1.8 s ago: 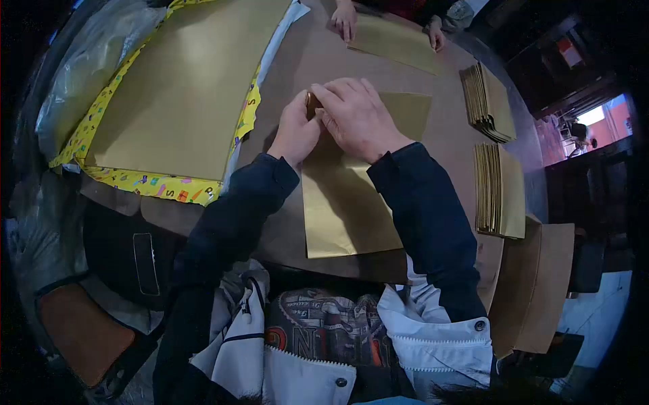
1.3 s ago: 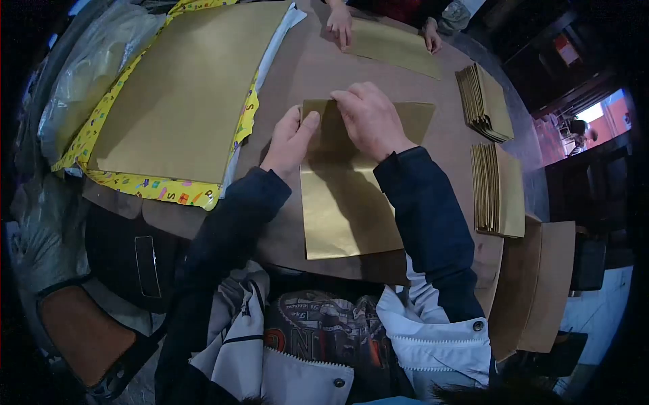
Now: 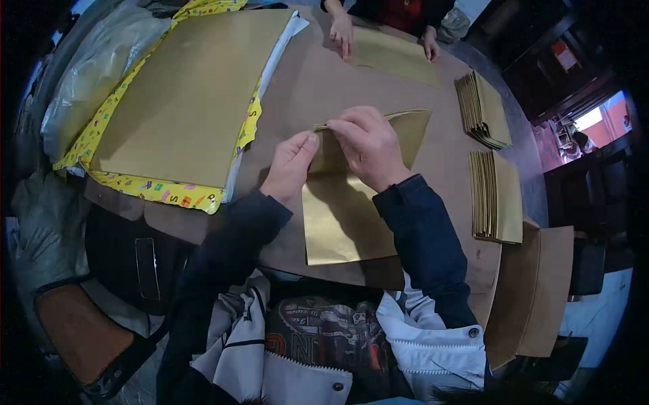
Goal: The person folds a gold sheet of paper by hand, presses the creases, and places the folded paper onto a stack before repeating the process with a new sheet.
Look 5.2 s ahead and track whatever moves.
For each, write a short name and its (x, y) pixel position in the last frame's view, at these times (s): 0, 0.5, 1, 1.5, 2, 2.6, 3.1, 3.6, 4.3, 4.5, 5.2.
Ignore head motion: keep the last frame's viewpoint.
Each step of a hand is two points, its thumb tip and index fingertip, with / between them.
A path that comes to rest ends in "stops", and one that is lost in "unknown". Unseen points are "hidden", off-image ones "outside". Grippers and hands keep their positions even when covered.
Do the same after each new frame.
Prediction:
gold paper sheet: (355, 188) (353, 173) (344, 184) (343, 188) (342, 187) (344, 181) (344, 187) (340, 173) (354, 180) (350, 179) (351, 185)
left hand: (313, 136)/(328, 135) (308, 105)/(319, 103) (286, 118)/(291, 122) (283, 131)/(292, 137) (283, 127)/(286, 123) (288, 122)/(276, 113) (286, 124)/(280, 100) (404, 181)/(401, 154) (381, 138)/(373, 108) (354, 141)/(348, 113) (307, 142)/(296, 115)
right hand: (341, 132)/(335, 123) (345, 191)/(345, 173) (350, 248)/(349, 219) (344, 268)/(339, 248) (338, 265)/(326, 257) (337, 270)/(326, 260) (379, 227)/(391, 201) (368, 243)/(388, 200) (372, 242)/(391, 204) (372, 243)/(392, 205) (365, 215)/(385, 190)

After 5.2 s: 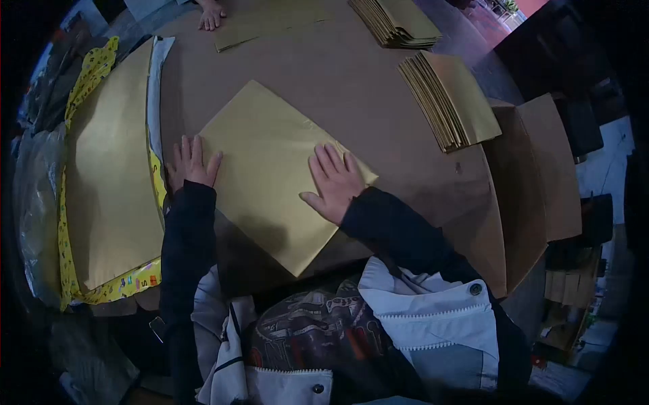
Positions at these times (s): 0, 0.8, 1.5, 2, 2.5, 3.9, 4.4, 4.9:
gold paper sheet: (279, 172) (269, 182) (267, 184) (270, 178) (270, 144) (312, 226) (296, 174) (289, 197)
left hand: (217, 156)/(195, 137) (268, 241)/(244, 211) (293, 284)/(295, 263) (225, 248)/(211, 226) (239, 181)/(238, 164) (255, 245)/(258, 236) (192, 169)/(174, 143) (234, 193)/(236, 188)
right hand: (306, 197)/(315, 158) (353, 199)/(361, 163) (298, 113)/(309, 112) (282, 113)/(296, 112) (318, 77)/(338, 85) (373, 194)/(364, 189) (405, 114)/(400, 95) (364, 184)/(347, 180)

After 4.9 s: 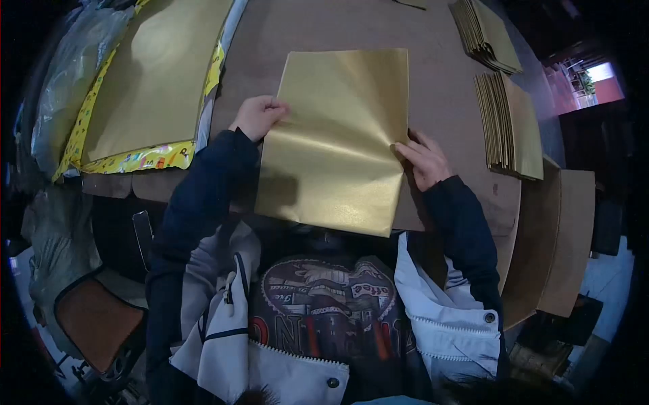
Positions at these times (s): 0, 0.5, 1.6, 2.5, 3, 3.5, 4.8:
gold paper sheet: (337, 137) (336, 145) (339, 112) (332, 118) (331, 118) (331, 118) (337, 117)
left hand: (285, 110)/(288, 109) (280, 109)/(283, 107) (280, 147)/(275, 110) (276, 83)/(275, 79) (275, 83)/(273, 79) (317, 152)/(324, 121) (315, 147)/(324, 116)
right hand: (411, 157)/(398, 144) (400, 168)/(393, 147) (399, 135)/(408, 122) (395, 127)/(402, 117) (395, 129)/(400, 117) (396, 129)/(402, 119) (318, 132)/(323, 104)

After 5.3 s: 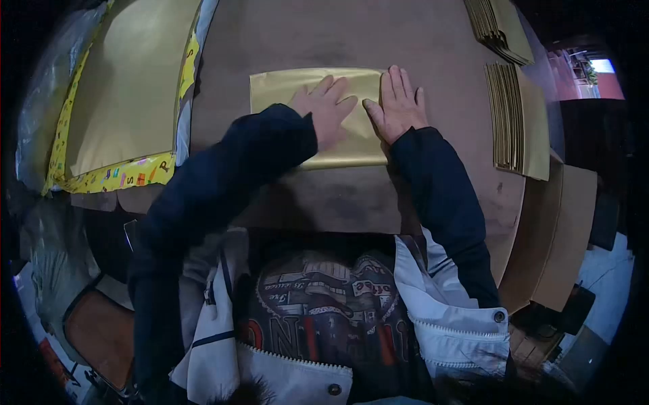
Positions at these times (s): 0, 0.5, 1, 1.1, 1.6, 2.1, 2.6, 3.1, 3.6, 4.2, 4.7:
gold paper sheet: (327, 118) (322, 123) (328, 125) (332, 123) (334, 126) (333, 129) (327, 129) (331, 125) (339, 117) (608, 108) (552, 132)
left hand: (341, 136)/(349, 100) (328, 140)/(320, 101) (285, 171)/(283, 123) (284, 171)/(283, 124) (283, 170)/(283, 124) (368, 211)/(374, 164) (281, 219)/(272, 173) (270, 197)/(274, 167) (266, 165)/(262, 159) (255, 147)/(249, 147) (254, 150)/(250, 148)

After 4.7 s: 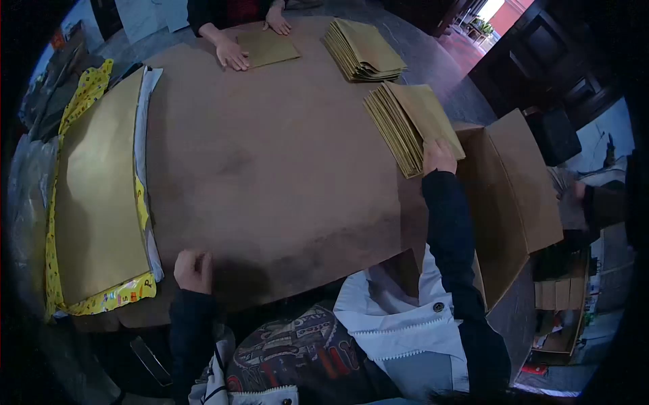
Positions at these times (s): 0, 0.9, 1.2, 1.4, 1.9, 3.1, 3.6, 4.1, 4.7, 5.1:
gold paper sheet: (99, 190) (90, 225) (90, 228) (90, 233) (90, 238) (90, 237) (87, 238) (75, 229) (85, 237) (153, 235)
left hand: (205, 255)/(201, 255) (136, 259)/(128, 255) (129, 254)/(128, 255) (128, 253)/(126, 254) (125, 252)/(124, 254) (126, 263)/(122, 258) (128, 265)/(124, 259) (109, 253)/(107, 246) (156, 272)/(155, 260) (275, 327)/(272, 294)
right hand: (426, 147)/(426, 145) (406, 145)/(411, 132) (278, 182)/(266, 167) (184, 250)/(163, 249) (154, 239)/(136, 240) (153, 235)/(139, 234) (154, 238)/(138, 239) (138, 225)/(116, 219) (175, 141)/(182, 138) (234, 162)/(236, 157)

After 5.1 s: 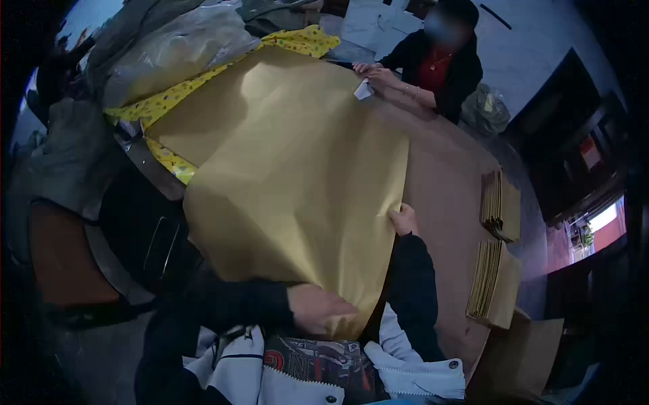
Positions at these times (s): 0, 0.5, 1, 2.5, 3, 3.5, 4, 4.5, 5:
gold paper sheet: (299, 192) (314, 195) (316, 200) (402, 255) (380, 254) (369, 269) (377, 259) stops
left hand: (331, 332)/(352, 310) (237, 138)/(224, 132) (247, 130)/(239, 140) (343, 153)/(346, 154) (343, 161)/(342, 170) (323, 214)/(313, 212) (318, 185)/(309, 182) (323, 188)/(320, 186) (314, 184)/(310, 180)
right hand: (388, 209)/(388, 207) (399, 206)/(396, 219) (410, 209)/(408, 226) (514, 242)/(506, 252) (460, 270)/(461, 268) (457, 276)/(459, 274) (467, 323)/(471, 319) (463, 330)/(465, 326) (463, 331)/(465, 327)

